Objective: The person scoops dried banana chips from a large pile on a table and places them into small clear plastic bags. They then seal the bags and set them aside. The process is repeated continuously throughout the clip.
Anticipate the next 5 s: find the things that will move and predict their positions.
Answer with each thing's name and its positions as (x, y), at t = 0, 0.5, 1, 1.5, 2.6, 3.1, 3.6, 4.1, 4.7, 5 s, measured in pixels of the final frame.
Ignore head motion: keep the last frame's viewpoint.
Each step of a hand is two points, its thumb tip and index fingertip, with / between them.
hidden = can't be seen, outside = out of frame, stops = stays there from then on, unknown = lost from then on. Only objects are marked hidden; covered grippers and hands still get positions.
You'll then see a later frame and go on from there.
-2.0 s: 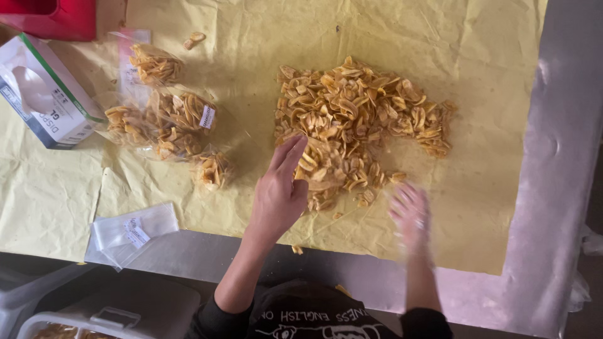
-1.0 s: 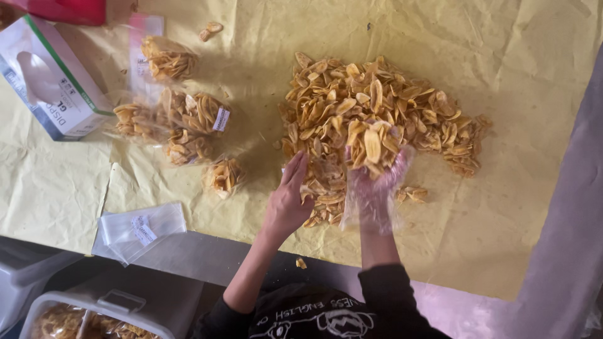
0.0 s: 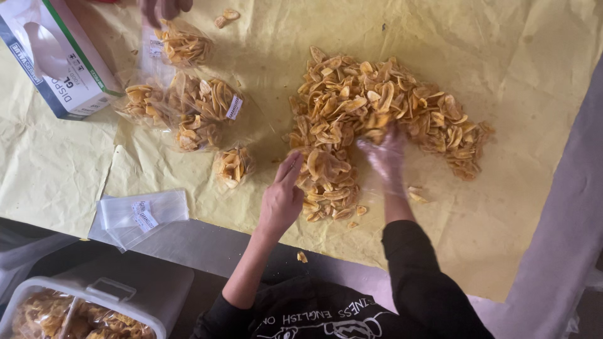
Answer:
clear plastic bag of banana chips: (322, 169) (322, 169) (236, 36) (171, 61) hidden hidden hidden hidden (212, 57) (212, 57)
clear plastic bag of banana chips: hidden hidden hidden hidden hidden hidden (180, 207) (180, 209) (333, 236) (360, 244)
single banana chip: (301, 256) (301, 256) (301, 256) (301, 256) (324, 250) (369, 289) (368, 245) hidden hidden hidden
pile of banana chips: (375, 108) (368, 134) stops
left hand: (294, 190)/(299, 154) (315, 188)/(311, 145) (222, 68)/(201, 12) (167, 76)/(150, 54) (201, 215)/(196, 199) (199, 222)/(198, 208) (201, 218)/(204, 201) (207, 211)/(206, 206) (346, 266)/(358, 259) (354, 301)/(369, 303)
right hand: (366, 135)/(378, 119) (355, 161)/(382, 145) (413, 180)/(448, 164) (404, 215)/(435, 197) (319, 260)/(325, 245) (376, 267)/(391, 257) (372, 257)/(373, 257) (307, 244)/(310, 233) (349, 264)/(349, 255) (349, 233)/(350, 227)

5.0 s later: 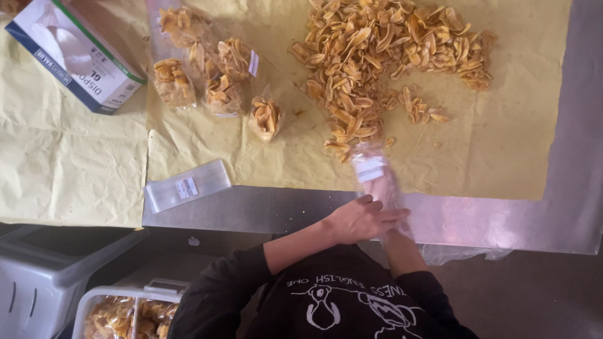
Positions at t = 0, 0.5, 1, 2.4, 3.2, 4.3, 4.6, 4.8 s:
clear plastic bag of banana chips: (373, 174) (338, 135) (365, 38) (372, 68) (377, 64) outside (202, 5) (199, 20)
pile of banana chips: (382, 52) (382, 52) (385, 36) (394, 12) (388, 16) (366, 35) stops
left hand: (379, 224)/(393, 222) (329, 155)/(342, 131) (333, 102)/(344, 71) (344, 108)/(355, 76) (354, 114)/(360, 70) (253, 19)/outside (190, 30)/outside (168, 41)/(146, 1)
right hand: (359, 170)/(359, 166) (398, 167)/(372, 168) (408, 68)/(385, 49) (516, 112)/(495, 112) (425, 39)/(405, 29) (428, 109)/(418, 100) (405, 123)/(402, 116) (401, 133)/(398, 126)

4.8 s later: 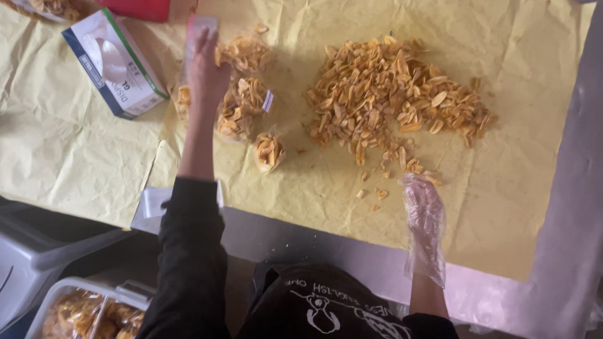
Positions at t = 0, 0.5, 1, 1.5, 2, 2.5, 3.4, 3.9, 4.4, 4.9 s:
clear plastic bag of banana chips: hidden hidden (196, 188) (190, 185) (194, 186) (189, 190) (342, 215) (404, 219) (432, 216) (409, 209)
left hand: (220, 61)/(213, 27) (223, 205)/(221, 189) (220, 192)/(226, 185) (211, 181)/(220, 177) (226, 183)/(218, 166) (221, 189)/(217, 186) (354, 209)/(356, 206) (387, 255)/(403, 248) (397, 218)/(406, 202) (401, 252)/(413, 255)
right hand: (410, 190)/(409, 182) (378, 204)/(379, 198) (345, 209)/(347, 203) (337, 211)/(339, 203) (330, 216)/(333, 208) (318, 214)/(322, 207) (362, 231)/(364, 217) (409, 208)/(408, 196) (456, 203)/(452, 195) (418, 198)/(405, 184)

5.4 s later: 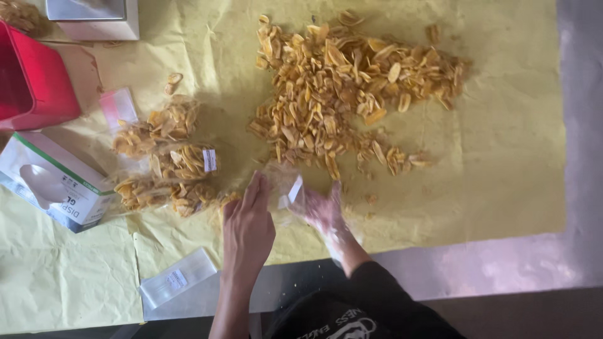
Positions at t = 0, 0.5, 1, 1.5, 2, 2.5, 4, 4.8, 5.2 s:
clear plastic bag of banana chips: (283, 188) (288, 134) (278, 146) (293, 154) (282, 149) (280, 151) (278, 168) (284, 183) (288, 184)
pile of banana chips: (344, 89) (348, 53) (326, 71) (317, 78) (318, 74) (304, 70) (312, 84) stops
left hand: (259, 211)/(264, 178) (274, 178)/(267, 138) (300, 171)/(287, 130) (289, 180)/(285, 137) (274, 180)/(270, 144) (278, 184)/(273, 147) (283, 198)/(275, 155) (282, 202)/(273, 163) (285, 199)/(275, 162)
right hand: (340, 180)/(300, 176) (371, 79)/(344, 61) (387, 127)/(367, 114) (430, 131)/(412, 132) (401, 53)/(398, 54) (319, 87)/(350, 43) (317, 108)/(325, 96) (341, 156)/(342, 141) (294, 198)/(295, 177)

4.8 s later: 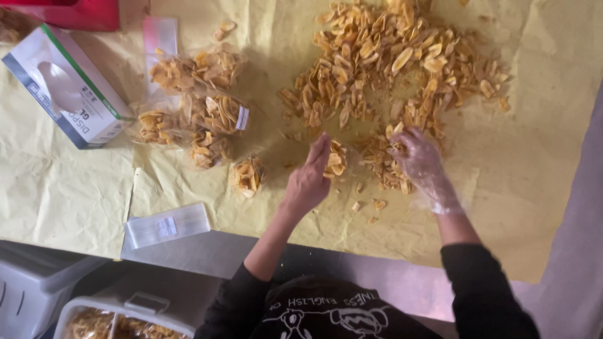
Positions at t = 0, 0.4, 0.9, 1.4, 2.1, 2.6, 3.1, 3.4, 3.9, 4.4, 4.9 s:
clear plastic bag of banana chips: (334, 160) (343, 153) outside (191, 41) stops
clear plastic bag of banana chips: hidden hidden hidden hidden (178, 220) (178, 220) (178, 220) (180, 219) (180, 219) (277, 249) (360, 238)
left hand: (321, 179)/(326, 136) (326, 176)/(331, 136) outside (135, 122)/(118, 99) (205, 222)/(201, 210) (209, 223)/(205, 209) (210, 221)/(206, 211) (206, 220)/(208, 209) (205, 211)/(213, 200) (291, 228)/(296, 216) (369, 281)/(393, 284)
right hand: (386, 152)/(392, 138) (346, 179)/(359, 158) (387, 188)/(400, 173) (366, 205)/(369, 192) (347, 221)/(350, 206) (334, 229)/(338, 213) (329, 229)/(332, 214) (329, 232)/(331, 217) (325, 237)/(327, 222) (303, 227)/(298, 220) (359, 227)/(359, 214)

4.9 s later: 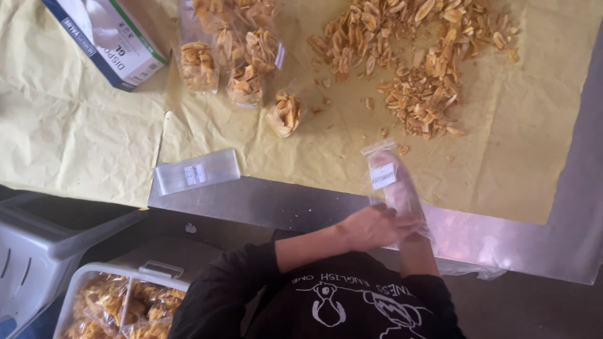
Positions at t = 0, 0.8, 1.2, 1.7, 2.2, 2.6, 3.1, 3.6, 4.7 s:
clear plastic bag of banana chips: (388, 179) (382, 111) (383, 76) (374, 81) (360, 65) (379, 50) (394, 54) (410, 69) (418, 67)
pile of banana chips: (419, 45) (419, 45) (417, 10) (416, 1) outside (430, 17) outside (418, 15) outside
left hand: (390, 227)/(415, 227) (360, 129)/(376, 101) (367, 113)/(383, 85) (365, 130)/(382, 97) (357, 116)/(374, 90) (370, 102)/(383, 68) (384, 98)/(398, 66) (381, 97)/(392, 66) (379, 99)/(398, 56)
right hand: (385, 172)/(381, 162) (366, 175)/(393, 153) (426, 50)/(448, 23) (328, 79)/(317, 60) (345, 15)/outside (470, 23)/(497, 0) (429, 13)/outside (418, 74)/(427, 58) (478, 56)/(489, 53)

